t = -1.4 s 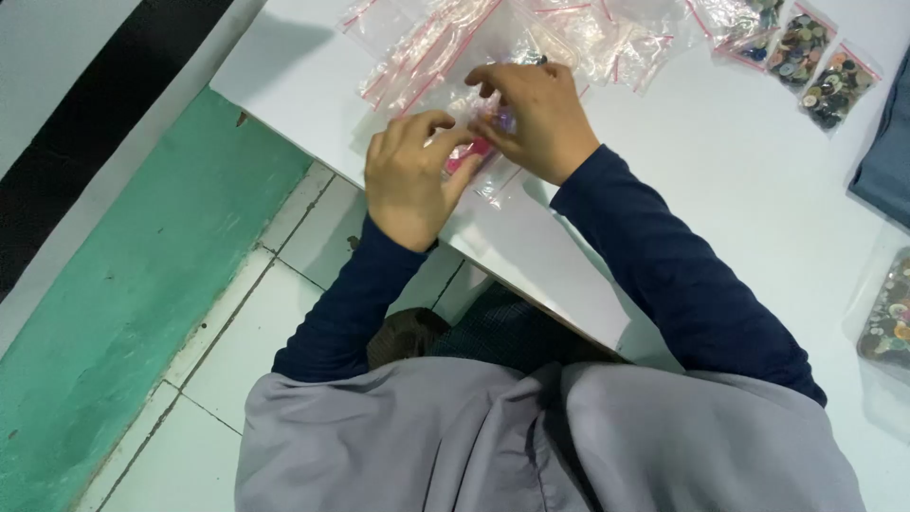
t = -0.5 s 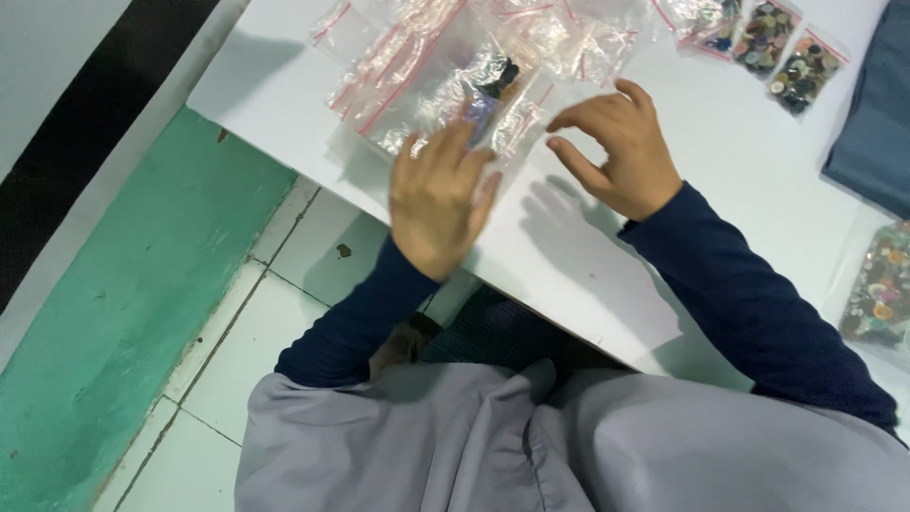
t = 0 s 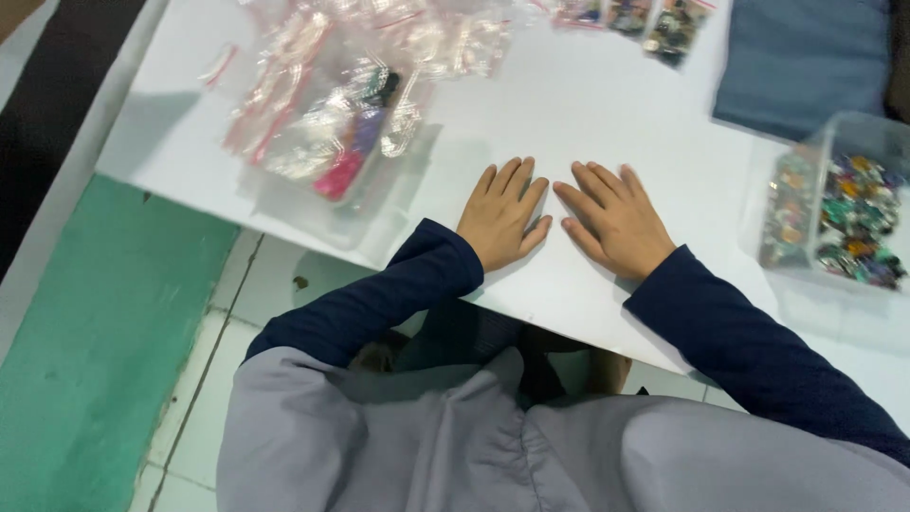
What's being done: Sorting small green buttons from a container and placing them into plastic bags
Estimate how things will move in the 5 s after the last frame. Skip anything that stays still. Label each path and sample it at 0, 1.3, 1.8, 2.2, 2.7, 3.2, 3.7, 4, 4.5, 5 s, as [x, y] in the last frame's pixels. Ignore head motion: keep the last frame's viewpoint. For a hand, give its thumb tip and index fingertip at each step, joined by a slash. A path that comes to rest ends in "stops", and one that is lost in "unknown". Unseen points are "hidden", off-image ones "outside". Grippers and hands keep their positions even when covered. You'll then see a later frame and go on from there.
handful of assorted buttons: hidden [837, 213] [901, 183] outside outside outside [909, 209] outside outside outside
left hand: [550, 218]/[543, 181] [787, 222]/[837, 185] [879, 185]/[908, 170] [877, 180]/outside [887, 181]/outside [892, 172]/outside [893, 187]/outside outside outside outside
right hand: [563, 222]/[558, 185] [810, 233]/[844, 195] [883, 206]/[907, 174] outside outside outside outside outside outside outside

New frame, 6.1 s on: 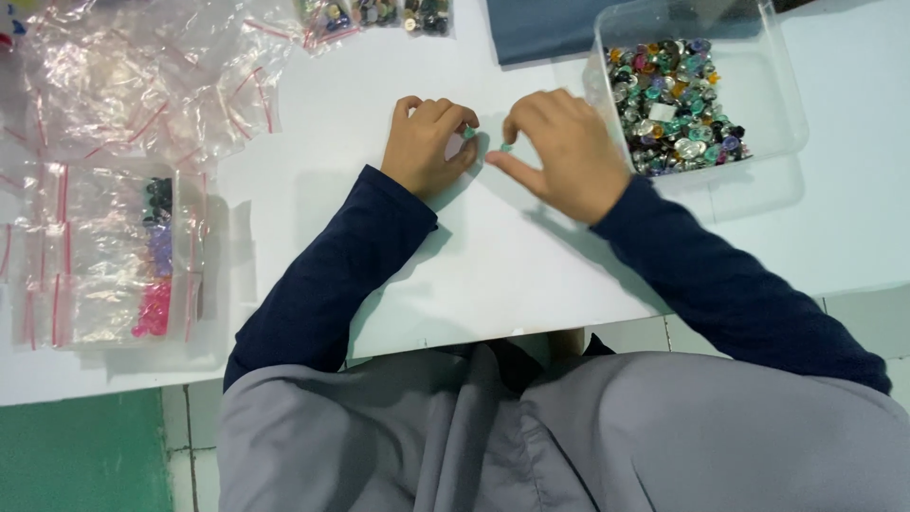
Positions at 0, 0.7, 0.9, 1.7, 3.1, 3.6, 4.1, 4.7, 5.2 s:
small green button: [506, 146] [512, 129] stops
handful of assorted buttons: hidden hidden hidden hidden [690, 80] [709, 74] [716, 80] [714, 80] hidden
left hand: [471, 138]/[472, 127] [491, 141]/[471, 126] [483, 134]/[473, 128] [491, 141]/[476, 118] [659, 80]/[676, 68] [683, 84]/[698, 23] [701, 100]/[701, 84] [691, 75]/[702, 57] [682, 69]/[697, 50]
right hand: [488, 157]/[514, 141] [505, 136]/[508, 112] [509, 133]/[511, 122] [508, 135]/[516, 105] [678, 111]/[665, 82] [730, 87]/[705, 42] [740, 60]/[710, 41] [710, 76]/[694, 48] [687, 118]/[686, 93]

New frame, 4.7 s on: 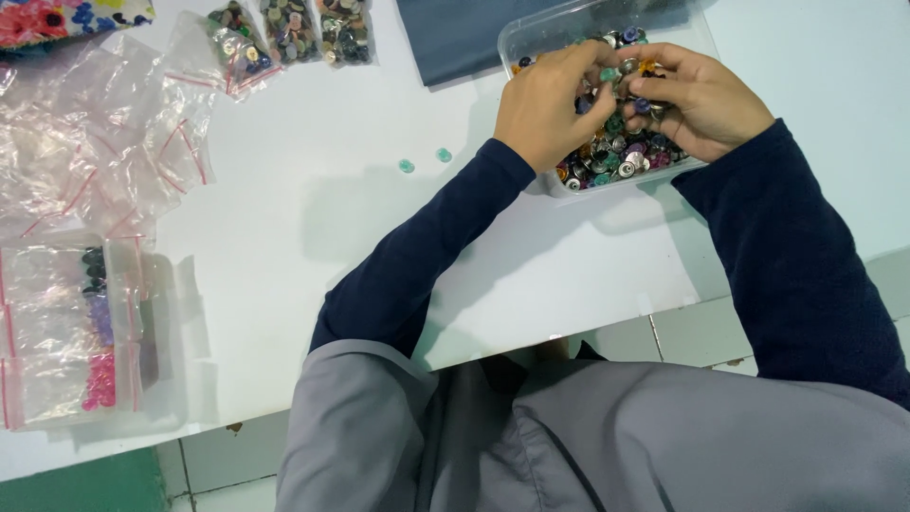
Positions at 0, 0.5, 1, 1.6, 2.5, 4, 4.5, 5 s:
small green button: [609, 74] [598, 66] [569, 53] [332, 154] [329, 182] hidden [340, 190] [340, 190]
small green button: hidden hidden hidden [408, 149] [367, 177] hidden [382, 178] [382, 178]
handful of assorted buttons: [633, 88] hidden hidden hidden hidden hidden hidden [599, 131]
left hand: [607, 86]/[614, 67] [597, 81]/[608, 61] [574, 63]/[577, 40] [340, 162]/[337, 147] [341, 184]/[340, 172] [411, 202]/[408, 166] [618, 168]/[591, 136] [575, 153]/[582, 108]
right hand: [630, 83]/[612, 55] [620, 124]/[616, 98] [632, 76]/[621, 69] [411, 143]/[429, 140] [380, 177]/[376, 164] [470, 205]/[462, 166] [581, 187]/[578, 101] [598, 160]/[595, 104]

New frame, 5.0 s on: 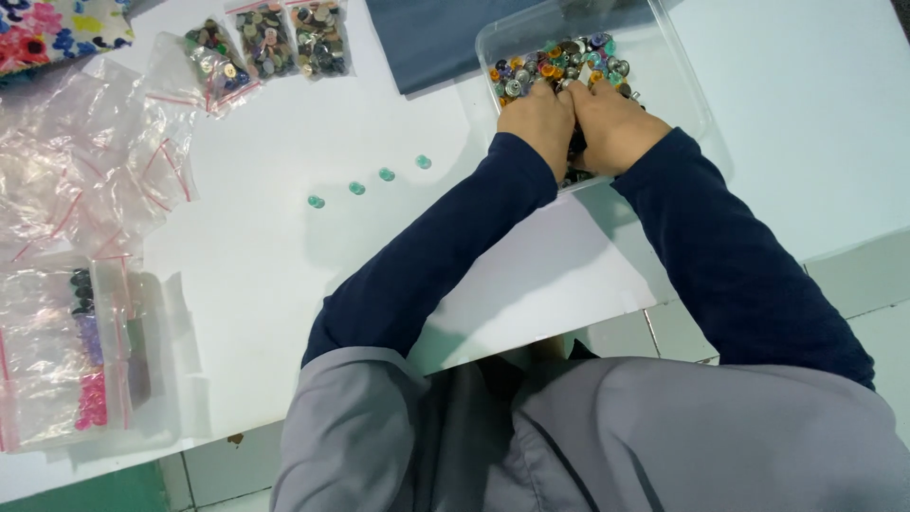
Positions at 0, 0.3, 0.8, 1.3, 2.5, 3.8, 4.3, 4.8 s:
handful of assorted buttons: [576, 131] [589, 111] [589, 105] [600, 109] [591, 111] [581, 114] hidden hidden
left hand: [555, 153]/[558, 108] [557, 123]/[570, 112] [554, 114]/[573, 89] [568, 129]/[579, 92] [551, 120]/[561, 100] [583, 101]/[574, 98] [497, 117]/[486, 106] [414, 180]/[405, 172]
right hand: [575, 160]/[570, 105] [572, 140]/[559, 105] [593, 115]/[570, 80] [619, 116]/[583, 74] [617, 119]/[569, 80] [607, 111]/[577, 50] [575, 69]/[570, 63] [426, 162]/[405, 138]

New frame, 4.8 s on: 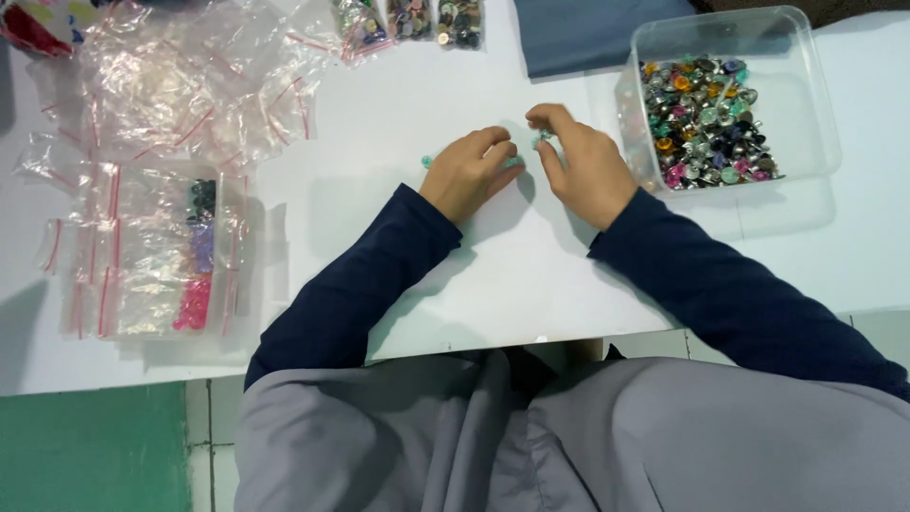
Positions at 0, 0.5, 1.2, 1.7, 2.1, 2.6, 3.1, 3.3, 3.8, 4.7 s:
left hand: [515, 161]/[511, 151] [518, 157]/[517, 146] [514, 160]/[519, 124] [504, 161]/[521, 133] [507, 160]/[519, 129] [597, 130]/[600, 112] [640, 111]/[649, 116] [636, 103]/[648, 116] [659, 115]/[637, 114] [592, 102]/[577, 101]
right hand: [542, 143]/[528, 116] [538, 156]/[515, 124] [530, 158]/[528, 132] [534, 154]/[529, 133] [534, 156]/[535, 125] [656, 105]/[660, 50] [668, 132]/[670, 122] [665, 130]/[665, 120] [680, 127]/[672, 121] [667, 104]/[677, 101]

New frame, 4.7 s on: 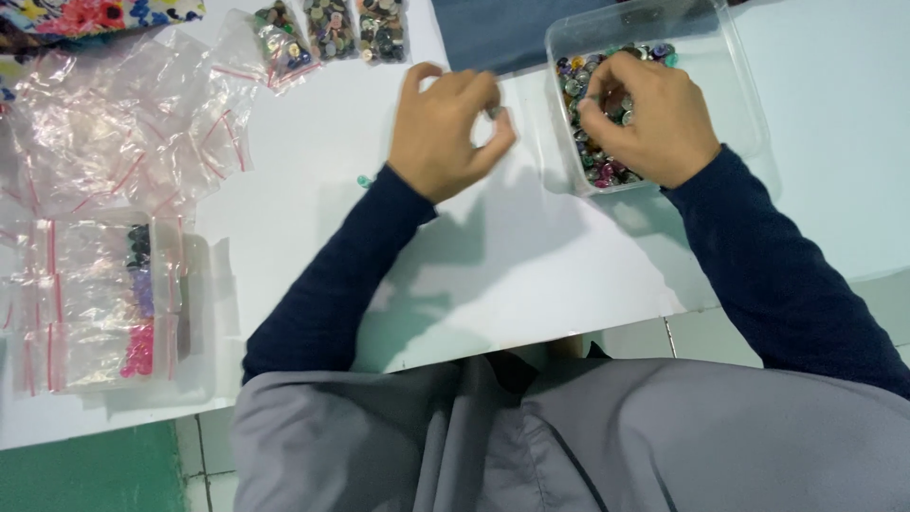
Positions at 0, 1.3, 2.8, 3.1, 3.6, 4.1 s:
small green button: [493, 112] [371, 189] stops
left hand: [502, 114]/[489, 114] [370, 198]/[373, 184] [381, 193]/[386, 167] [383, 190]/[382, 164] [442, 157]/[445, 134] [629, 156]/[629, 77]
right hand: [587, 105]/[597, 101] [418, 181]/[392, 170] [414, 178]/[401, 159] [414, 173]/[401, 147] [544, 81]/[553, 14] [637, 137]/[638, 37]

